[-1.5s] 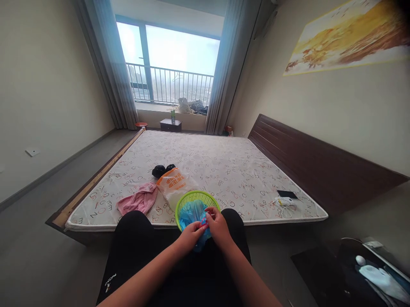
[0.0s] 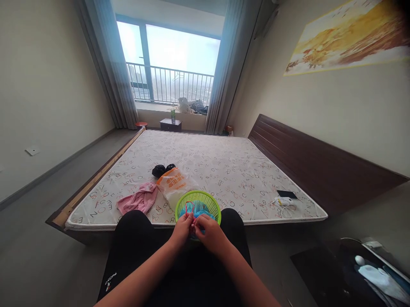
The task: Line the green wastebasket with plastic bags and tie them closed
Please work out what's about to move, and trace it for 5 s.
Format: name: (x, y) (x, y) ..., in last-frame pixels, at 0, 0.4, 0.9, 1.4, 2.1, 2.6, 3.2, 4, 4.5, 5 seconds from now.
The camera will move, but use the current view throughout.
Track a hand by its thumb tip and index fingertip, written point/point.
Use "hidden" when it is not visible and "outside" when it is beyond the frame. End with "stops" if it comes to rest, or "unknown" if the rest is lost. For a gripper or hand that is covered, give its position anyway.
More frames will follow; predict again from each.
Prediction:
blue plastic bag with red drawstring: (197, 215) (198, 214) (198, 213) (197, 220) (198, 223) (198, 222) (198, 223) (200, 226) (199, 223) (198, 220)
left hand: (194, 212)/(193, 220) (194, 212)/(193, 221) (194, 212)/(190, 217) (196, 214)/(194, 220) (198, 216)/(198, 224) (203, 222)/(201, 229) (206, 224)/(204, 230) (202, 219)/(200, 228) (197, 221)/(195, 231) (187, 217)/(185, 225)
right hand: (195, 226)/(195, 231) (195, 234)/(192, 234) (196, 237)/(188, 216) (198, 228)/(195, 214) (200, 222)/(198, 220) (198, 221)/(196, 227) (203, 217)/(203, 221) (208, 211)/(209, 218) (218, 208)/(218, 215) (218, 210)/(218, 216)

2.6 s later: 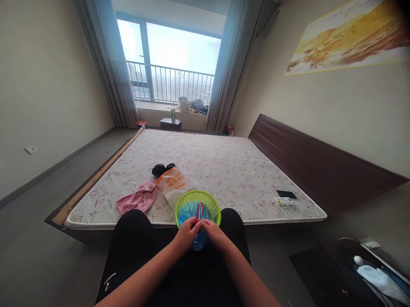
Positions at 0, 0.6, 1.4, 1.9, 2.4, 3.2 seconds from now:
left hand: (203, 222)/(200, 229) (205, 224)/(203, 230) (202, 219)/(200, 228) (197, 221)/(195, 231) (186, 217)/(184, 225) (182, 218)/(183, 215)
right hand: (198, 221)/(195, 226) (202, 217)/(202, 221) (208, 211)/(208, 218) (217, 208)/(218, 215) (217, 210)/(218, 216) (212, 219)/(215, 207)

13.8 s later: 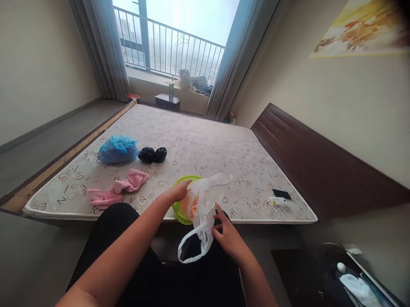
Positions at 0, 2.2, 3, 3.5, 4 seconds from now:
white plastic bag with orange print: (200, 207) (191, 199) (192, 207) (190, 207) (187, 206)

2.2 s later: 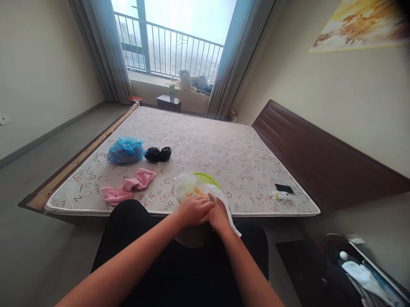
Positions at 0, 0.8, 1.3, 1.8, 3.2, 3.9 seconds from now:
green wastebasket: (200, 194) (200, 194) (200, 194) (200, 194) (183, 207) (187, 181)
white plastic bag with orange print: (197, 192) (199, 201) (196, 201) (193, 200) (190, 208) (186, 187)
left hand: (204, 209)/(209, 208) (184, 203)/(181, 190) (171, 209)/(174, 196) (178, 189)/(177, 185) (175, 192)/(176, 197) (166, 191)/(165, 187)

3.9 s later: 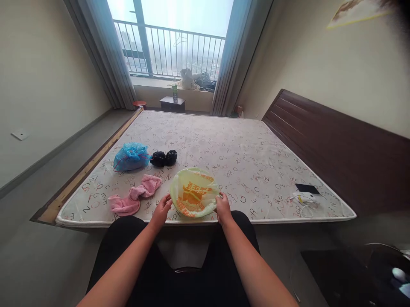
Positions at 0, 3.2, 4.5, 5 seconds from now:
green wastebasket: (194, 194) (184, 198) (187, 196) (187, 196)
white plastic bag with orange print: (194, 194) (182, 198) (190, 190) (186, 193)
pair of black bag bundles: (163, 159) hidden (182, 200) (182, 200)
right hand: (214, 195)/(215, 189) (202, 208)/(203, 199) (212, 193)/(212, 195) (208, 196)/(208, 201)

